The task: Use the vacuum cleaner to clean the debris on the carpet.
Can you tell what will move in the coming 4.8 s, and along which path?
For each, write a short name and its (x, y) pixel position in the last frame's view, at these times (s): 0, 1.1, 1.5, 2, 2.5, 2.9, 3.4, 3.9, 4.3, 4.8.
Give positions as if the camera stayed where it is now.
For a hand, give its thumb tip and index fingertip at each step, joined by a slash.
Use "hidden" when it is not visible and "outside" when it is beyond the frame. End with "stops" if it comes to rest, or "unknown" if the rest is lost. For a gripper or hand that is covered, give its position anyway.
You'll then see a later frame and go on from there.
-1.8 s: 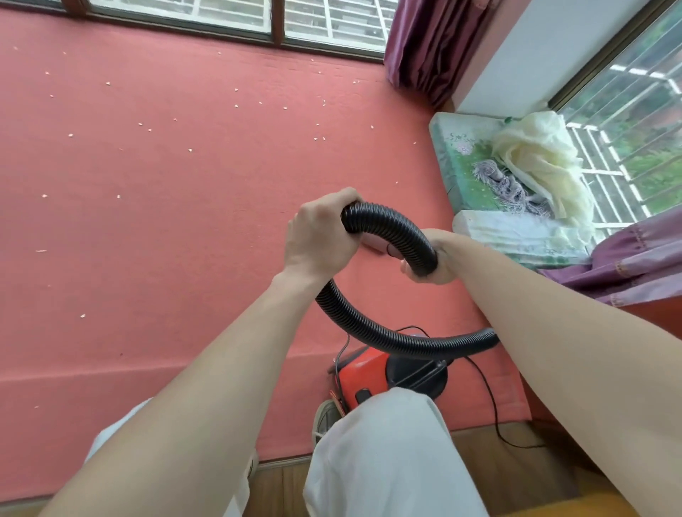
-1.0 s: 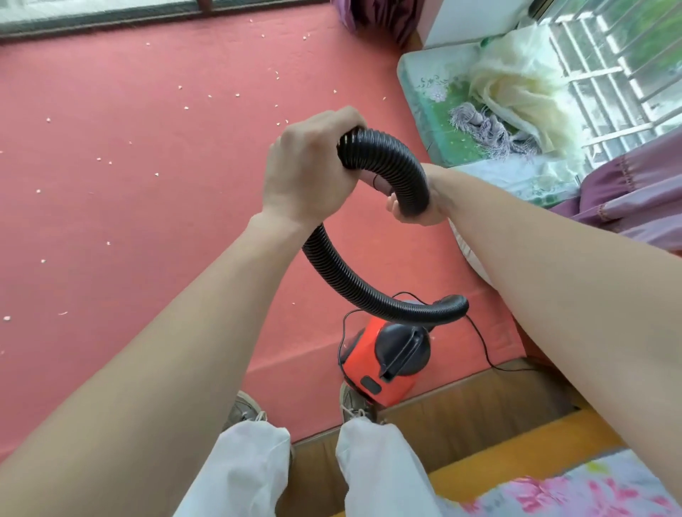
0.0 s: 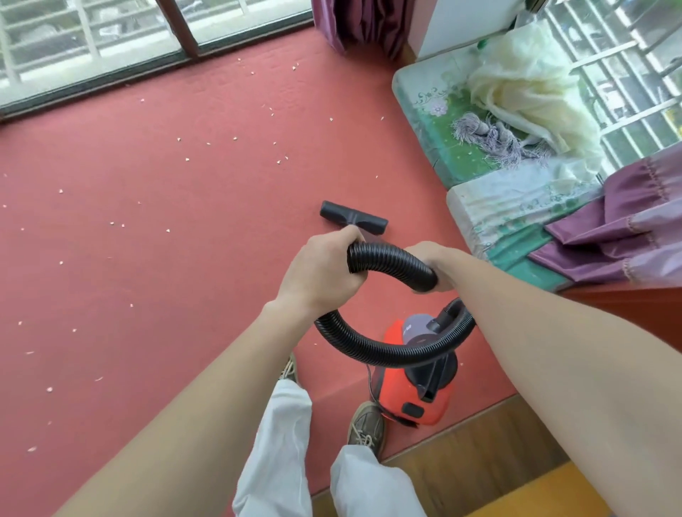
red and black vacuum cleaner with hose and wand: (410, 271) (353, 226) (369, 191) (296, 196) (261, 166) (285, 186) (313, 134) (357, 131) (366, 169) (341, 224)
left hand: (357, 266)/(360, 254) (292, 199)/(295, 190) (328, 179)/(322, 171) (243, 181)/(242, 173) (200, 153)/(199, 144) (229, 168)/(227, 158) (267, 115)/(264, 109) (315, 110)/(314, 104) (324, 145)/(322, 137) (293, 196)/(293, 187)
right hand: (403, 269)/(399, 274) (365, 216)/(367, 225) (383, 180)/(380, 187) (303, 186)/(300, 193) (280, 154)/(286, 164) (304, 177)/(302, 183) (335, 126)/(332, 131) (374, 125)/(373, 131) (380, 159)/(375, 165) (359, 214)/(355, 221)

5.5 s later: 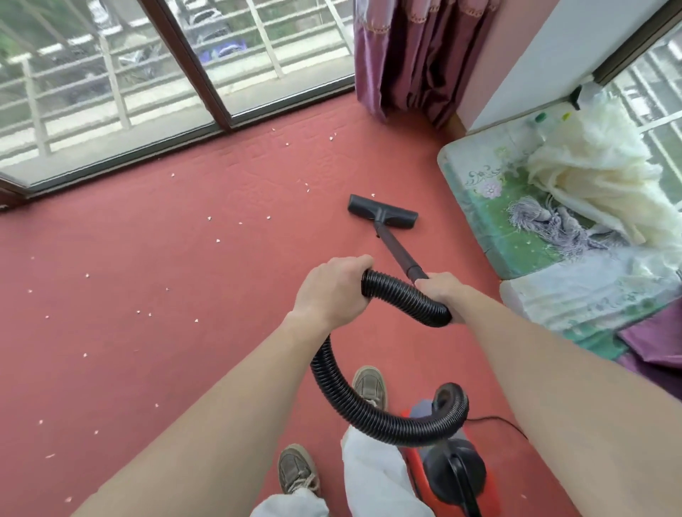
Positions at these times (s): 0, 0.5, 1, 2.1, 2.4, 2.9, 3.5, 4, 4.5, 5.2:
red and black vacuum cleaner with hose and wand: (413, 302) (345, 317) (278, 274) (256, 345) (201, 326) (221, 350) (218, 371) (213, 347) (211, 317) (327, 223)
left hand: (362, 287)/(358, 284) (287, 303)/(284, 296) (215, 288)/(208, 283) (188, 351)/(185, 341) (135, 358)/(125, 354) (147, 366)/(147, 358) (145, 386)/(139, 381) (140, 368)/(133, 361) (134, 333)/(133, 329) (261, 212)/(266, 203)
right hand: (422, 286)/(414, 287) (352, 297)/(344, 298) (294, 244)/(296, 249) (270, 317)/(271, 324) (212, 288)/(219, 291) (244, 314)/(249, 322) (236, 334)/(240, 338) (232, 312)/(241, 317) (238, 288)/(248, 295) (340, 203)/(345, 211)

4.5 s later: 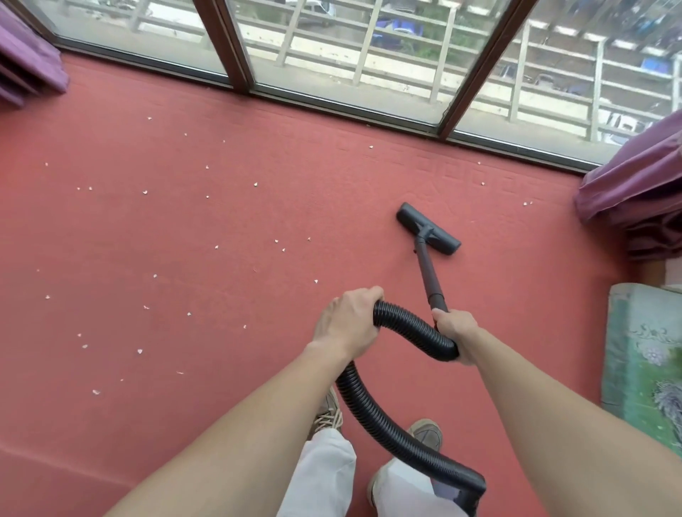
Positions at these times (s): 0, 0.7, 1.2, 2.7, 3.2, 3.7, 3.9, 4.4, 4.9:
red and black vacuum cleaner with hose and wand: (419, 333) (570, 322) (569, 261) (504, 271) (444, 248) (356, 222) (356, 217) (352, 230) (373, 221)
left hand: (369, 311)/(376, 311) (538, 284)/(551, 280) (543, 222)/(555, 219) (462, 240)/(471, 235) (400, 232)/(405, 224) (313, 224)/(313, 215) (310, 214)/(313, 205) (304, 226)/(307, 216) (328, 215)/(330, 206)
right hand: (437, 314)/(435, 323) (574, 303)/(563, 307) (577, 248)/(566, 252) (519, 250)/(513, 254) (460, 228)/(456, 235) (361, 189)/(367, 195) (373, 188)/(383, 201) (372, 201)/(381, 215) (389, 191)/(400, 206)

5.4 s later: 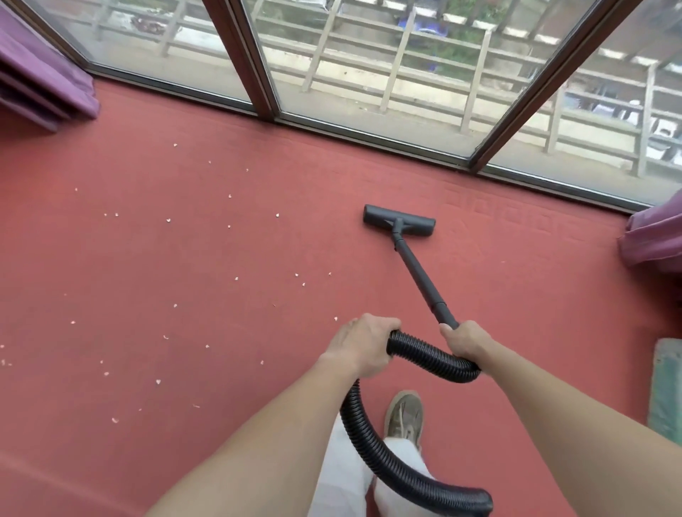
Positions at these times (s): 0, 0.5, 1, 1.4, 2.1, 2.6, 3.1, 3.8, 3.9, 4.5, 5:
red and black vacuum cleaner with hose and wand: (433, 359) (386, 433) (313, 495) (321, 487) outside outside outside outside outside outside outside
left hand: (384, 347)/(392, 340) (332, 445)/(332, 439) outside outside outside outside outside outside outside outside outside
right hand: (443, 328)/(453, 342) (396, 386)/(409, 391) (332, 438)/(335, 427) (341, 423)/(345, 408) (355, 467)/(350, 455) outside (290, 482)/(291, 464) outside outside outside outside

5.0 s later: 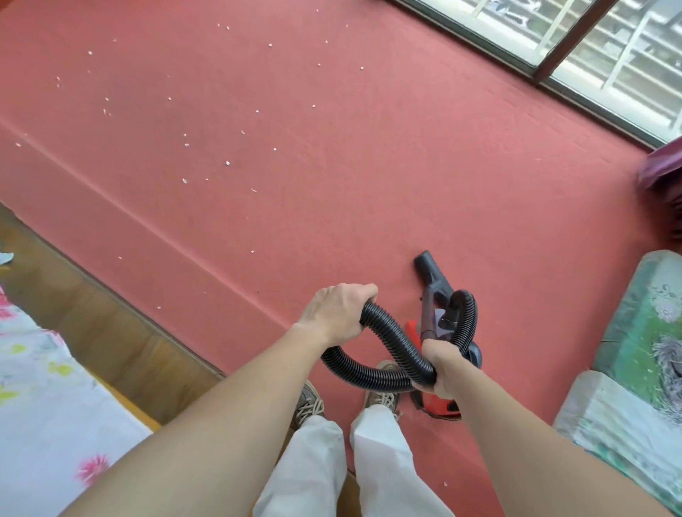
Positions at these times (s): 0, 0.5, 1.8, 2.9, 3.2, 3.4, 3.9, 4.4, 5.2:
red and black vacuum cleaner with hose and wand: (406, 353) (341, 332) (197, 344) (237, 350) (201, 366) (204, 368) (214, 358) (238, 380) (353, 450)
left hand: (357, 311)/(365, 304) (280, 319)/(284, 312) (159, 381)/(150, 375) (193, 381)/(182, 378) (167, 397)/(155, 396) (175, 397)/(163, 394) (168, 388)/(160, 384) (181, 406)/(179, 398) (284, 444)/(290, 441)
right hand: (426, 351)/(423, 354) (354, 314)/(358, 317) (193, 308)/(203, 305) (233, 318)/(240, 322) (195, 329)/(204, 330) (190, 339)/(199, 341) (207, 327)/(217, 324) (237, 345)/(245, 340) (358, 404)/(362, 405)

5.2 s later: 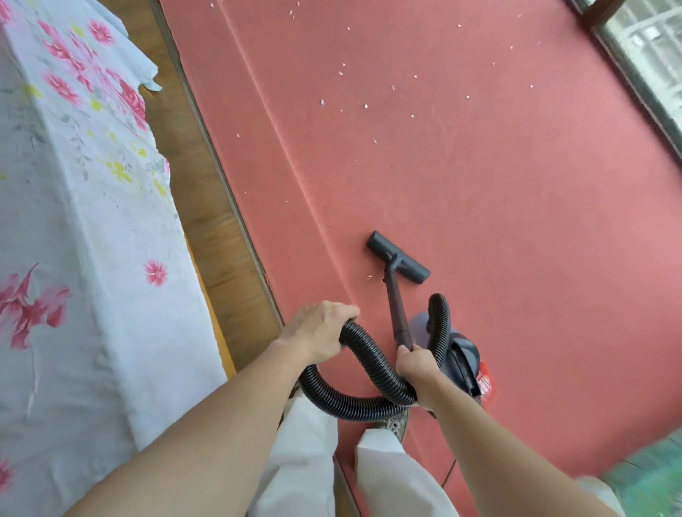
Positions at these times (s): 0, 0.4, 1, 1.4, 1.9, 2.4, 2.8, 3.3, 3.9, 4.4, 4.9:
red and black vacuum cleaner with hose and wand: (386, 376) (371, 378) (362, 361) (368, 313) (369, 230) (394, 179) (385, 127) (409, 119) (392, 119) (388, 110) (356, 119)
left hand: (337, 331)/(348, 329) (331, 314)/(342, 311) (315, 304)/(324, 301) (317, 281)/(322, 275) (319, 209)/(324, 198) (351, 150)/(357, 141) (347, 104)/(348, 94) (370, 78)/(379, 74) (348, 94)/(355, 85) (342, 95)/(344, 84) (316, 109)/(315, 98)
right hand: (402, 347)/(400, 353) (381, 365)/(376, 377) (374, 359)/(369, 363) (389, 288)/(384, 291) (385, 214)/(389, 224) (409, 173)/(409, 177) (403, 117)/(406, 124) (420, 114)/(421, 124) (399, 106)/(400, 115) (409, 97)/(413, 109) (359, 102)/(362, 110)

